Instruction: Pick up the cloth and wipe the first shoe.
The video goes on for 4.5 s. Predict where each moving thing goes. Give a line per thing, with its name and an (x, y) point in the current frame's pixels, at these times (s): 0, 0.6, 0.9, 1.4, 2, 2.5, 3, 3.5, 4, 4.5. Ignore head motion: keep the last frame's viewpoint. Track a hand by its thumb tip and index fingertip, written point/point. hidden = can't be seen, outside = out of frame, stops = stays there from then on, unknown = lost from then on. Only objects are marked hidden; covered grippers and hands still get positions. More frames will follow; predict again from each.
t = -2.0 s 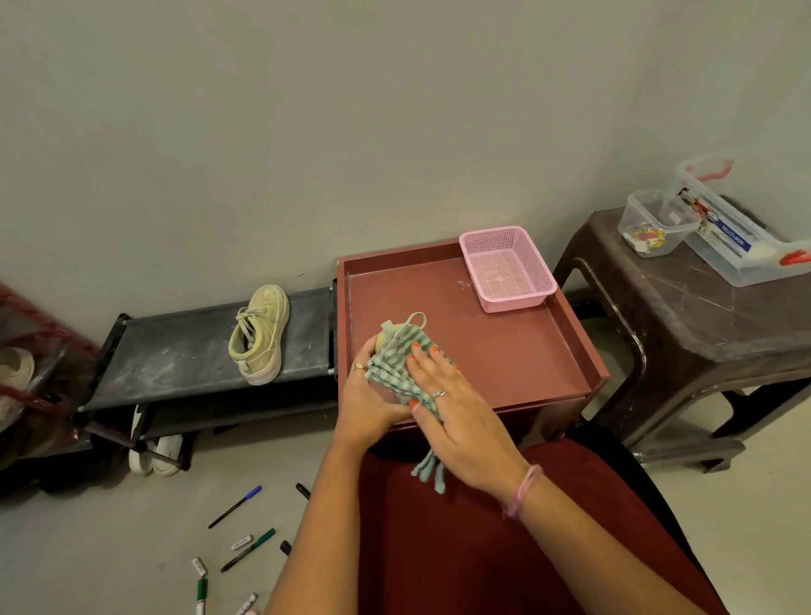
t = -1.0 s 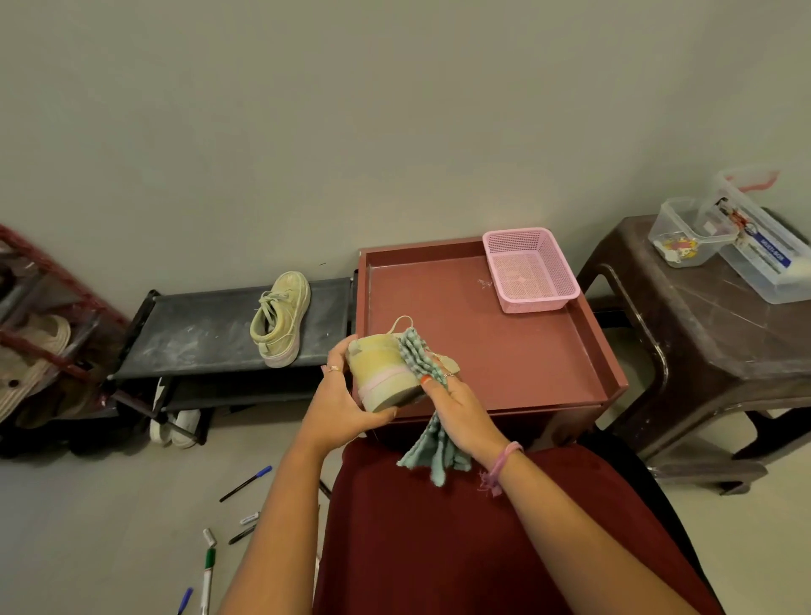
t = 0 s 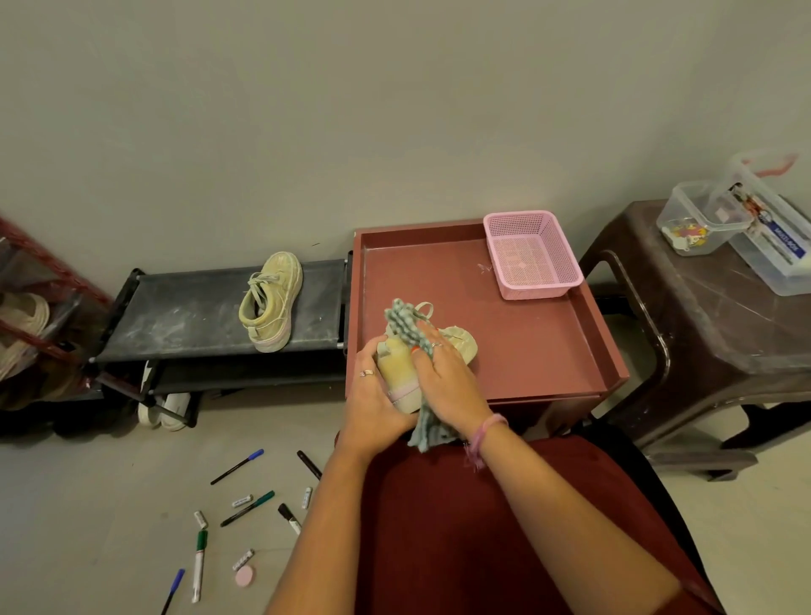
pale yellow sneaker: (405, 360) (418, 358) (430, 346) (438, 348) (430, 354) (428, 359) (439, 353) (459, 346) (445, 360) (440, 355)
green checked cloth: (417, 349) (445, 362) (413, 374) (412, 370) (434, 379) (445, 348) (468, 356) (459, 363) (455, 368) (433, 367)
left hand: (432, 405)/(393, 340) (436, 410)/(396, 340) (429, 407)/(393, 340) (430, 406)/(386, 345) (428, 408)/(391, 343) (437, 410)/(411, 338) (453, 409)/(425, 337) (478, 400)/(453, 327) (454, 413)/(429, 337) (423, 409)/(395, 341)
right hand: (416, 350)/(398, 337) (435, 341)/(419, 340) (421, 388)/(416, 346) (416, 387)/(415, 347) (435, 374)/(435, 339) (434, 347)/(420, 338) (461, 340)/(441, 338) (476, 380)/(460, 349) (455, 386)/(456, 344) (435, 378)/(440, 343)

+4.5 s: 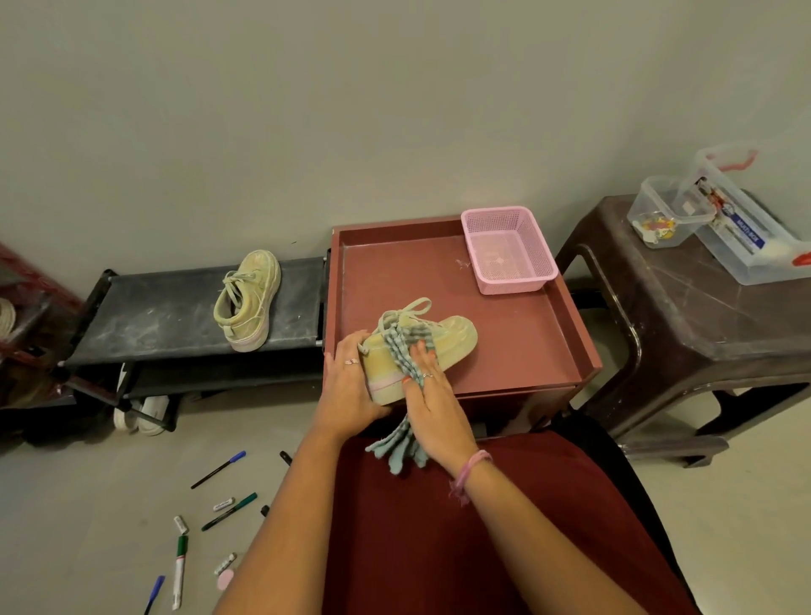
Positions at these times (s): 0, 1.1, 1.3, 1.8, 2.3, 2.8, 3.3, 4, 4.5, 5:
pale yellow sneaker: (416, 349) (404, 350) (407, 357) (405, 358) (413, 359) (409, 354) (415, 365) stops
green checked cloth: (408, 361) (412, 347) (429, 347) (422, 353) (447, 321) (415, 350) (457, 343) (460, 338) (464, 331) (484, 389)
left hand: (399, 404)/(370, 336) (410, 404)/(362, 347) (405, 418)/(372, 358) (405, 416)/(372, 361) (412, 421)/(381, 367) (412, 410)/(378, 370) (411, 427)/(390, 378) (410, 430)/(392, 381) (410, 428)/(393, 377) (404, 405)/(383, 359)
right hand: (409, 372)/(414, 337) (410, 379)/(414, 341) (440, 396)/(436, 347) (436, 381)/(441, 349) (470, 353)/(469, 306) (430, 368)/(421, 330) (474, 363)/(464, 328) (485, 362)/(456, 325) (495, 363)/(469, 318) (491, 385)/(487, 342)

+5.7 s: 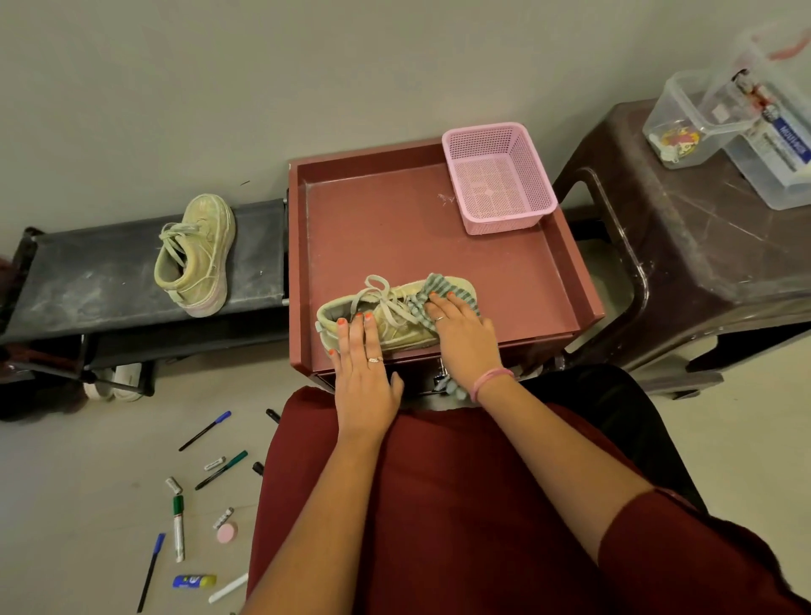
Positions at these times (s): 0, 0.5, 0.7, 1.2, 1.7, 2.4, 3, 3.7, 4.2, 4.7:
pale yellow sneaker: (395, 314) (394, 314) (394, 315) (396, 312) (396, 314) (395, 316) (396, 313) (384, 332) (395, 325) (396, 325)
green checked cloth: (438, 299) (440, 298) (439, 307) (430, 320) (457, 297) (443, 303) (432, 327) (426, 305) (453, 281) (449, 285)
left hand: (392, 380)/(364, 319) (397, 381)/(365, 317) (396, 382)/(366, 318) (390, 380)/(365, 316) (391, 377)/(365, 314) (385, 379)/(366, 314) (371, 330)/(367, 311) (356, 308)/(367, 317) (357, 308)/(358, 300) (359, 309)/(359, 299)
right hand: (448, 323)/(427, 294) (464, 321)/(433, 290) (466, 339)/(435, 298) (424, 372)/(441, 319) (460, 346)/(474, 287) (448, 332)/(434, 294) (438, 377)/(441, 315) (419, 360)/(422, 308) (467, 311)/(460, 271) (468, 309)/(459, 268)

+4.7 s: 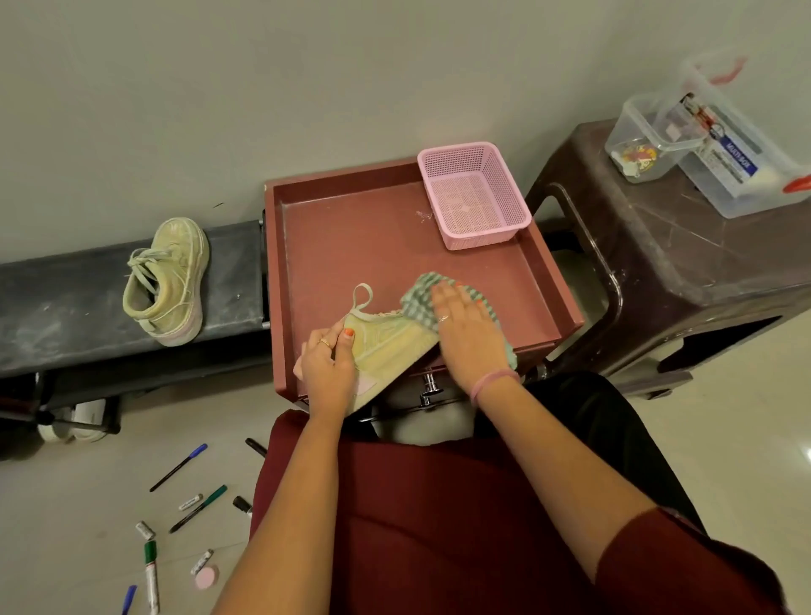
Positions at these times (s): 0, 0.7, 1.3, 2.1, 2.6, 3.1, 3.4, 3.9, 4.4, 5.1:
pale yellow sneaker: (383, 344) (392, 344) (400, 318) (354, 338) (360, 347) (367, 337) (369, 346) (371, 332) (367, 333) (349, 326)
green checked cloth: (435, 301) (473, 331) (468, 371) (441, 409) (391, 377) (368, 380) (377, 384) (379, 369) (381, 370) (371, 377)
left hand: (345, 329)/(344, 318) (348, 332)/(350, 319) (374, 286)/(337, 262) (327, 363)/(380, 347) (342, 374)/(388, 361) (347, 396)/(376, 370) (340, 374)/(389, 363) (344, 372)/(387, 356) (360, 373)/(387, 359) (328, 362)/(366, 348)
right hand: (455, 324)/(443, 284) (457, 330)/(440, 299) (445, 370)/(454, 327) (422, 376)/(412, 346) (390, 398)/(381, 361) (351, 400)/(361, 367) (388, 392)/(392, 407) (365, 392)/(357, 365) (385, 398)/(361, 364) (376, 415)/(365, 358)

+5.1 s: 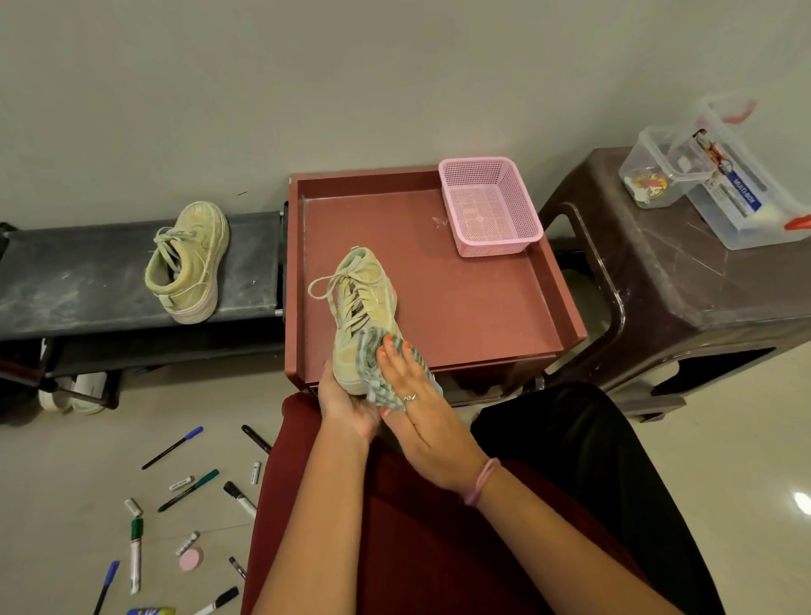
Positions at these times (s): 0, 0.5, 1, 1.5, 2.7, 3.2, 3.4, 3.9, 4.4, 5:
pale yellow sneaker: (364, 317) (366, 308) (382, 320) (386, 310) (399, 307) stops
green checked cloth: (384, 365) (354, 361) (408, 342) (393, 334) (390, 344) (411, 320) (407, 310) (398, 323) (381, 349) (382, 349)
left hand: (341, 350)/(378, 340) (334, 340)/(365, 339) (352, 340)/(374, 341) (364, 342)/(374, 343) (392, 356)/(375, 342) (399, 358)/(357, 340) (401, 357)/(358, 340) (403, 362)/(364, 341) (401, 358)/(377, 345) (397, 361)/(374, 346)
right hand: (385, 402)/(381, 346) (363, 400)/(355, 344) (417, 354)/(408, 309) (408, 354)/(391, 311) (402, 348)/(385, 320) (405, 320)/(406, 302) (411, 314)/(405, 299) (412, 320)/(395, 301) (399, 352)/(380, 334) (408, 363)/(388, 338)

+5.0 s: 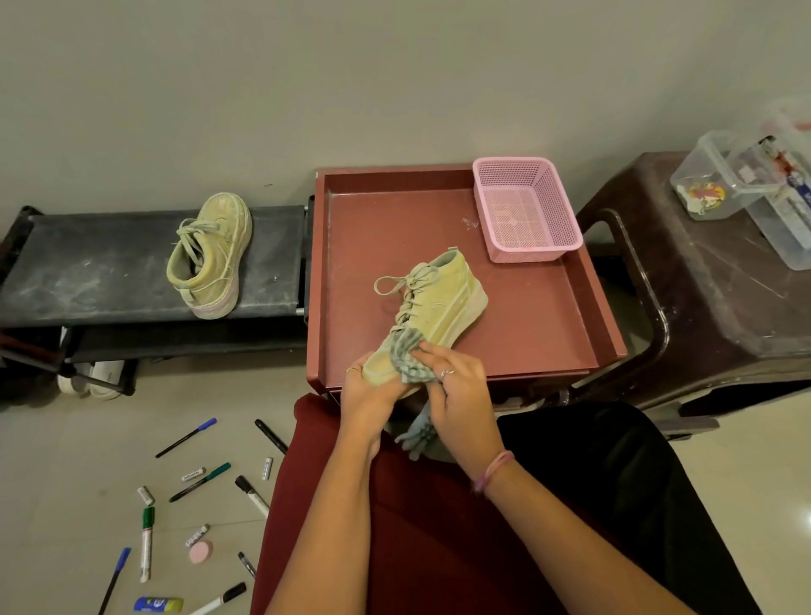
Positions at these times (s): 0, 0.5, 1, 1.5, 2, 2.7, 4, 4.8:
green checked cloth: (411, 360) (425, 329) (441, 307) (429, 362) (472, 306) (436, 295) (451, 315) (478, 307)
left hand: (426, 374)/(400, 354) (416, 370)/(407, 359) (415, 355)/(401, 360) (424, 345)/(385, 355) (428, 367)/(381, 343) (428, 370)/(383, 342) (424, 364)/(386, 349) (431, 370)/(385, 344)
right hand: (437, 376)/(417, 349) (449, 353)/(434, 327) (460, 309)/(451, 286) (447, 351)/(431, 334) (491, 298)/(487, 283) (463, 314)/(449, 289) (460, 350)/(458, 310) (488, 308)/(501, 274)

